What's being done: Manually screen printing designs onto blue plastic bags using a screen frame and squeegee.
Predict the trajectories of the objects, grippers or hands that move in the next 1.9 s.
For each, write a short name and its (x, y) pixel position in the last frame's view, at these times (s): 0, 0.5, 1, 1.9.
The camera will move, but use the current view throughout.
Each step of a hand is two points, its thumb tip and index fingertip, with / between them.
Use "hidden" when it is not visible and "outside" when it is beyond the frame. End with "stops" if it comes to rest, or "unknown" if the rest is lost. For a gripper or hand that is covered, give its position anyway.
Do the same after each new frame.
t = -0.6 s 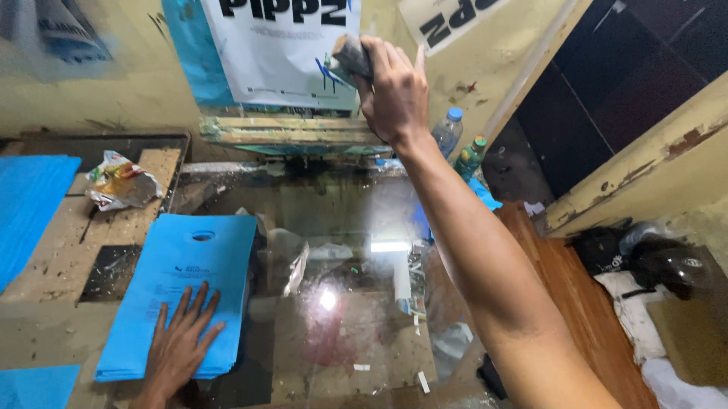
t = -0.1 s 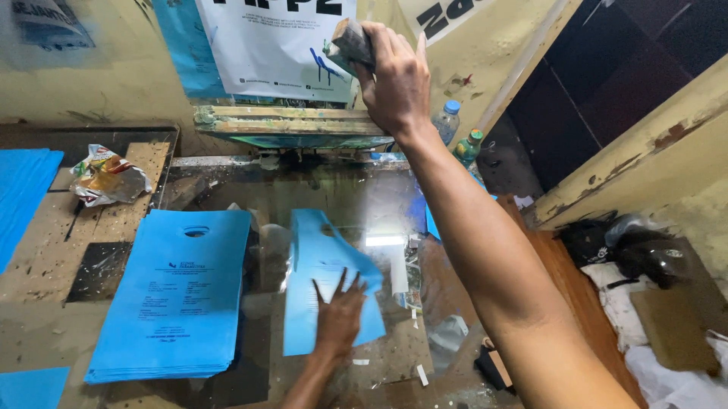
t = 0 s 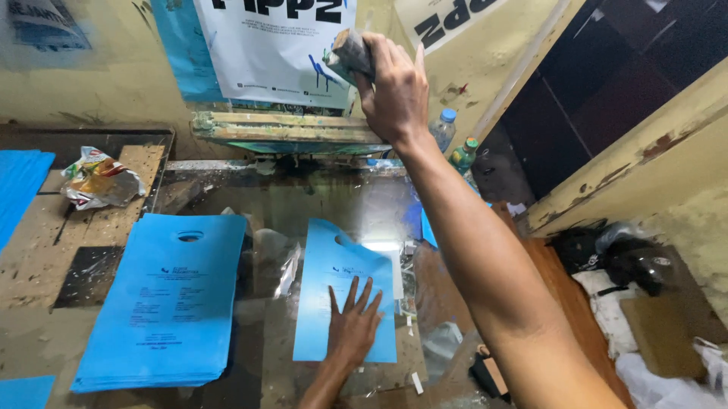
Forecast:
left hand: (384, 316)/(383, 292) (324, 317)/(328, 279) (325, 316)/(324, 274) (338, 302)/(335, 257)

